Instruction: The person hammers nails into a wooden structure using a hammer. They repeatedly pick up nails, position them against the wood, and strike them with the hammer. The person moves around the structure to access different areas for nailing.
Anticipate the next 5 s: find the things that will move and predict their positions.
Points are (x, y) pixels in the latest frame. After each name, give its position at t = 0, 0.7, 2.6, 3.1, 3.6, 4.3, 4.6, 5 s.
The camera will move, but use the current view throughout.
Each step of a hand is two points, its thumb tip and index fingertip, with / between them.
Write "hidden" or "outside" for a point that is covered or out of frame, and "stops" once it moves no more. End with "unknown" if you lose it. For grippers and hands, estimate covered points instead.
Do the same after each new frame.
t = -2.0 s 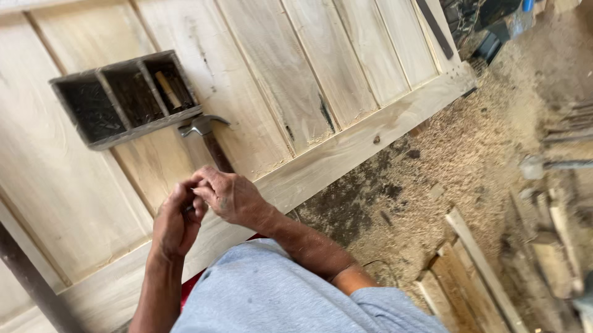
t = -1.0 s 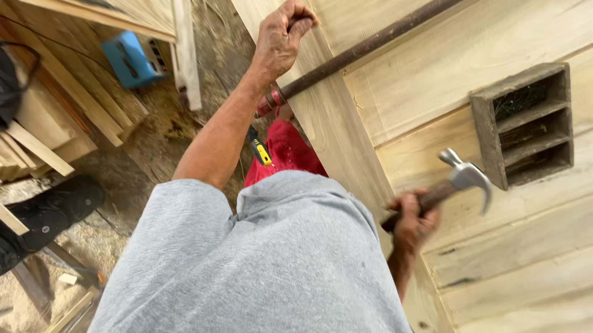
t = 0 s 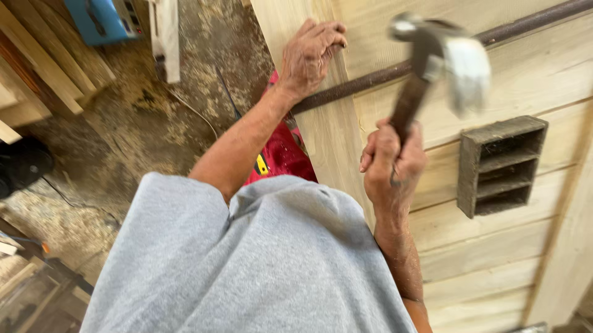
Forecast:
claw hammer with wooden handle: (415, 91) (356, 76) (373, 61) outside outside outside outside outside
left hand: (338, 44)/(338, 41) (290, 9)/outside unknown
right hand: (384, 130)/(380, 134) (345, 95)/(351, 113) (358, 92)/(354, 108) (372, 16)/(366, 40) outside outside outside outside

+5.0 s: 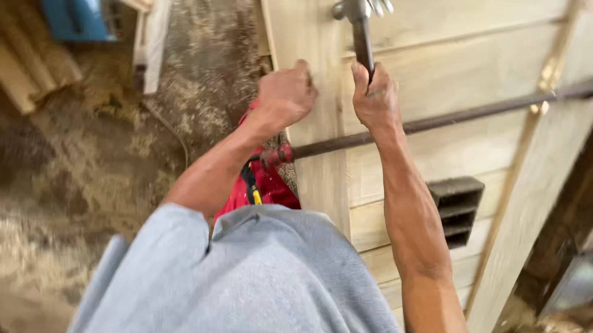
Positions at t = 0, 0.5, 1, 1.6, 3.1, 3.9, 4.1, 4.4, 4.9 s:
claw hammer with wooden handle: (361, 39) (386, 86) (292, 294) outside outside outside outside outside outside
handful of nails: hidden (296, 98) hidden hidden outside outside hidden hidden hidden
left hand: (309, 87)/(302, 81) (306, 89)/(315, 87) (323, 292)/(323, 299) outside outside outside outside outside outside
right hand: (368, 64)/(373, 76) (376, 119)/(378, 126) (289, 291)/(291, 286) outside outside outside outside outside outside

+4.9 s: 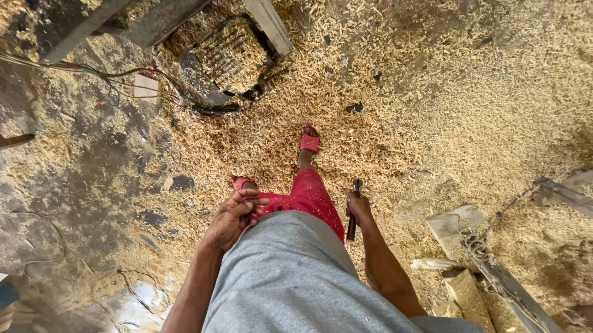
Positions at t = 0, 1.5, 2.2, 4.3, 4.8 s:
claw hammer with wooden handle: (354, 207) hidden outside outside outside
left hand: (251, 203)/(256, 194) (49, 331)/(49, 326) outside outside outside
right hand: (347, 189)/(347, 197) (133, 215)/(138, 212) outside outside outside

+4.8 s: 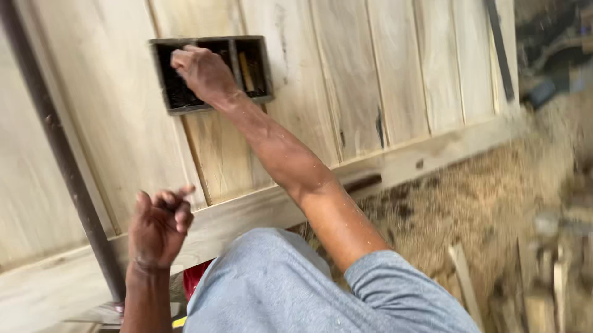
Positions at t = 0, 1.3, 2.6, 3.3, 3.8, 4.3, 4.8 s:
claw hammer with wooden handle: (357, 184) (357, 184) (184, 253) (170, 260) (167, 263) (192, 252) (161, 176)
handful of nails: hidden hidden hidden hidden (160, 263) (135, 271) (103, 282)
single thin nail: hidden (245, 223) (157, 238) hidden hidden hidden hidden
left hand: (134, 189)/(168, 199) (231, 231)/(233, 227) (161, 236)/(153, 239) (131, 262)/(129, 256) (146, 268)/(129, 268) (136, 274)/(129, 267) (83, 287)/(87, 276)
right hand: (170, 60)/(176, 61) (260, 219)/(259, 215) (209, 254)/(218, 244) (185, 250)/(196, 235) (188, 258)/(201, 237) (202, 247)/(212, 231) (178, 190)/(192, 177)

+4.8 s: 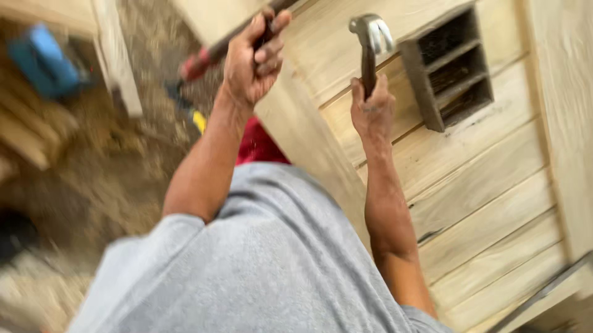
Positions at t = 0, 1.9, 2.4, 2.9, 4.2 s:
claw hammer with wooden handle: (369, 61) outside outside outside outside
handful of nails: (263, 35) hidden hidden hidden outside
right hand: (351, 80)/(360, 89) outside outside outside outside/(467, 8)

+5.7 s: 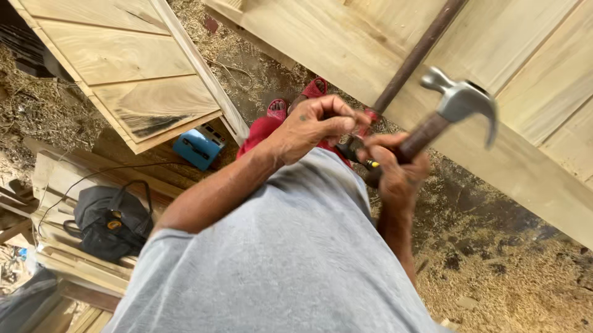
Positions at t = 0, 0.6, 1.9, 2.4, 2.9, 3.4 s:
claw hammer with wooden handle: (428, 130) (452, 36) outside outside outside outside
left hand: (349, 121)/(351, 122) (408, 22)/(410, 27) unknown
right hand: (381, 144)/(383, 143) (402, 38)/(409, 40) outside outside outside outside

